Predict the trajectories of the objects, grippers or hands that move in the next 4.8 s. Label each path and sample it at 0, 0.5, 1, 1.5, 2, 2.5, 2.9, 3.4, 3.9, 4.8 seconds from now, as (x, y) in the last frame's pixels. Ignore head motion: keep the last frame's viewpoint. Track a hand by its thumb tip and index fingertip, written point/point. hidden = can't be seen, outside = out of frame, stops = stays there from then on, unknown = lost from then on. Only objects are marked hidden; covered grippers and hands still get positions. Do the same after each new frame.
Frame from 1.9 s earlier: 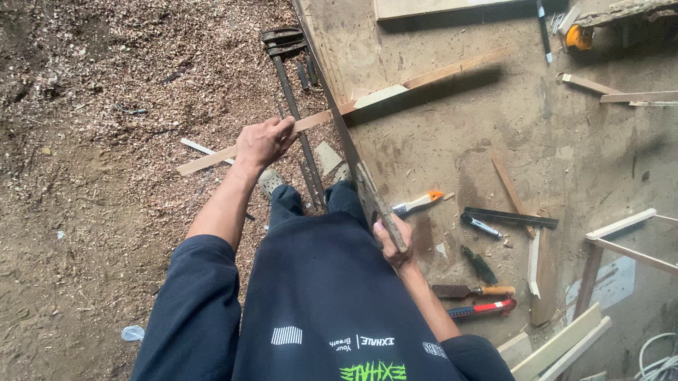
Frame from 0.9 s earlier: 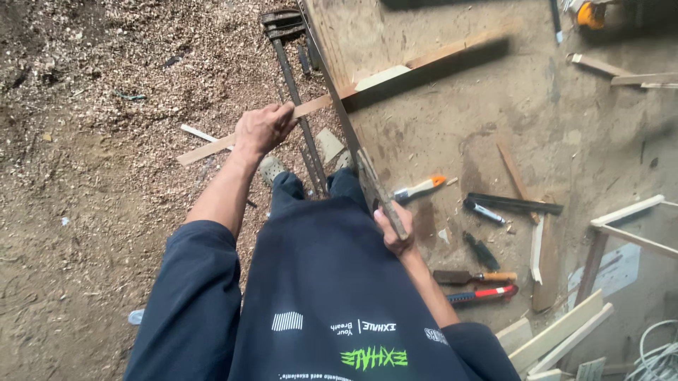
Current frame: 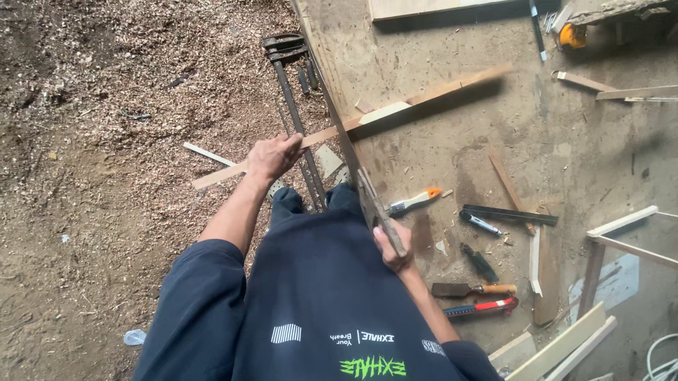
hand saw: (349, 148) (349, 156) (351, 152) (347, 149) (342, 142) (339, 128) (331, 115) (333, 114) (333, 122) (332, 115)
right hand: (376, 227)/(377, 232) (378, 231)/(380, 236) (381, 227)/(381, 229) (377, 228)/(377, 232) (371, 217)/(372, 218) (366, 214)/(369, 220) (363, 205)/(365, 210) (362, 200)/(362, 206) (360, 208)/(363, 214) (358, 204)/(359, 207)

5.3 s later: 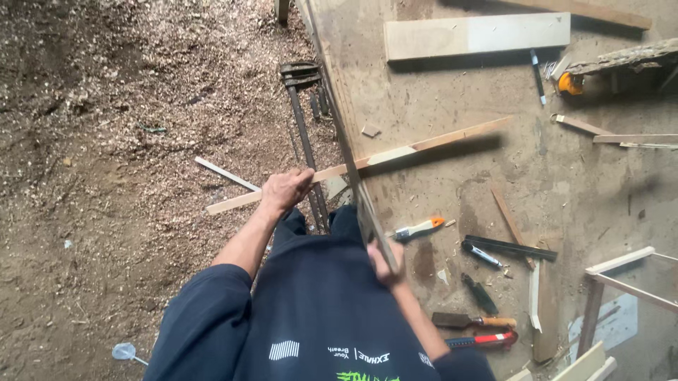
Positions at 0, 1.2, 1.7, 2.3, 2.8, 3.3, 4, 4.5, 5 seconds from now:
hand saw: (353, 169) (352, 164) (346, 168) (352, 187) (351, 173) (349, 162) (358, 189) (362, 190) (358, 183)
left hand: (316, 183)/(307, 178) (319, 184)/(311, 179) (333, 176)/(316, 186) (336, 173)/(313, 187) (337, 172)/(314, 183) (339, 172)/(321, 182) (340, 170)/(316, 184) (340, 168)/(319, 179) (340, 171)/(318, 185)
right hand: (372, 248)/(372, 251) (373, 245)/(374, 247) (370, 242)/(371, 245) (368, 249)/(369, 251) (372, 246)/(374, 252) (370, 235)/(372, 237) (376, 264)/(378, 265) (381, 265)/(381, 270) (375, 257)/(376, 259)

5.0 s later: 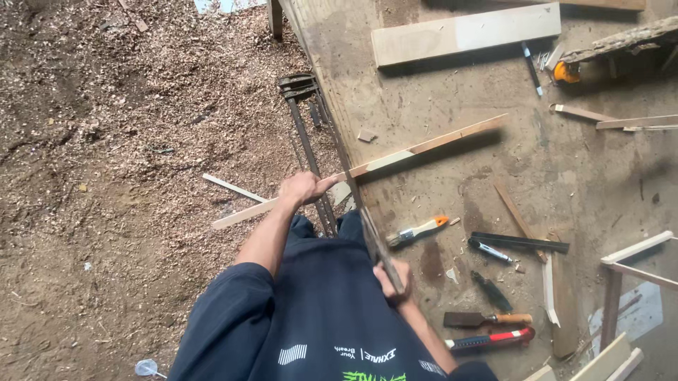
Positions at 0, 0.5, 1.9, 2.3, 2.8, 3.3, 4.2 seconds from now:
hand saw: (355, 190) (351, 189) (344, 156) (350, 173) (354, 182) (358, 189) (363, 206)
right hand: (376, 263)/(378, 265) (370, 260)/(372, 261) (374, 234)/(375, 237) (373, 251)/(375, 257) (378, 257)/(380, 264) (384, 265)/(384, 271) (388, 281)/(388, 286)

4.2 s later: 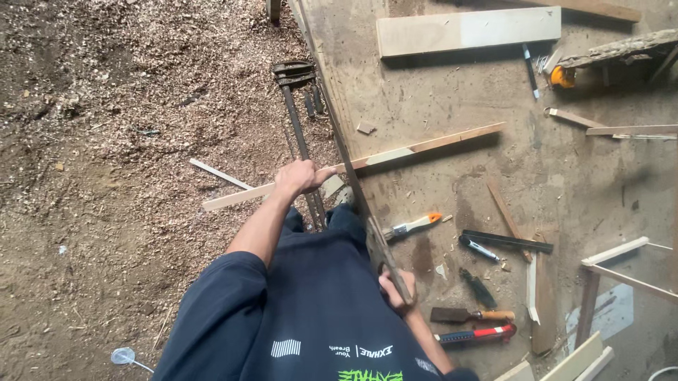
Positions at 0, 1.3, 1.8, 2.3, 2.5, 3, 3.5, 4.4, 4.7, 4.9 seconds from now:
hand saw: (360, 199) (348, 154) (345, 148) (355, 180) (354, 180) (355, 179) (355, 180) (354, 177) (353, 175) (351, 172)
left hand: (335, 170)/(314, 180) (334, 167)/(313, 176) (333, 168)/(316, 176) (315, 162)/(314, 159) (307, 159)/(315, 158) (309, 161)/(311, 164) (296, 145)/(310, 155) (335, 170)/(317, 171) (331, 167)/(321, 171) (330, 164)/(322, 168)
right hand: (383, 275)/(382, 279) (372, 239)/(372, 245) (367, 231)/(368, 234) (384, 254)/(381, 259) (383, 254)/(381, 259) (384, 253)/(382, 257) stops

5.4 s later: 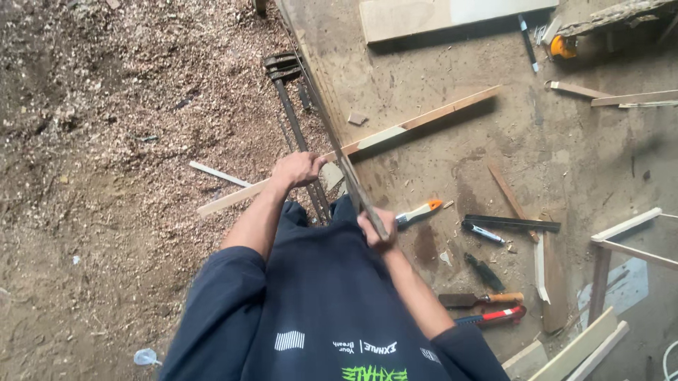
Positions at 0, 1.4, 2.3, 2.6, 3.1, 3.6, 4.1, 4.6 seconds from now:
hand saw: (334, 142) (334, 141) (349, 170) (342, 158) (346, 164) (349, 168) (339, 147) (335, 135)
long thin wooden strip with a pale patch: (350, 149) (351, 149) (356, 145) (354, 148) (350, 134) stops
left hand: (323, 160)/(321, 162) (324, 161)/(313, 173) (325, 161)/(317, 172) (325, 161)/(317, 170) (321, 150)/(315, 159) (319, 147)/(313, 156) stops
right hand: (363, 222)/(363, 227) (368, 217)/(369, 223) (379, 246)/(380, 247) (372, 234)/(373, 236) (377, 246)/(378, 251) (381, 248)/(381, 256) (367, 232)/(368, 234) (366, 215)/(366, 218)

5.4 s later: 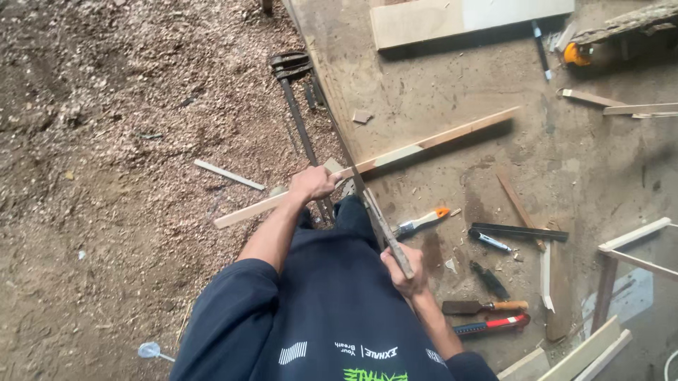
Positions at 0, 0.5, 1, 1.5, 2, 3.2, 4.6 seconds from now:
hand saw: (356, 176) (365, 202) (354, 173) (360, 185) (353, 158) (351, 155) (364, 186)
long thin wooden strip with a pale patch: (367, 165) (368, 163) (360, 155) (366, 160) (368, 156) (361, 137) (357, 148)
left hand: (339, 175)/(331, 182) (338, 175)/(329, 184) (335, 169)/(331, 173) (337, 171)/(331, 176) (337, 171)/(329, 183) (328, 156)/(323, 164) (328, 160)/(325, 167)
right hand: (384, 254)/(385, 257) (394, 279)/(395, 280) (384, 249)/(385, 248) (384, 259)/(384, 261) (388, 251)/(388, 255) (386, 243)/(386, 251) (400, 260)/(398, 265)

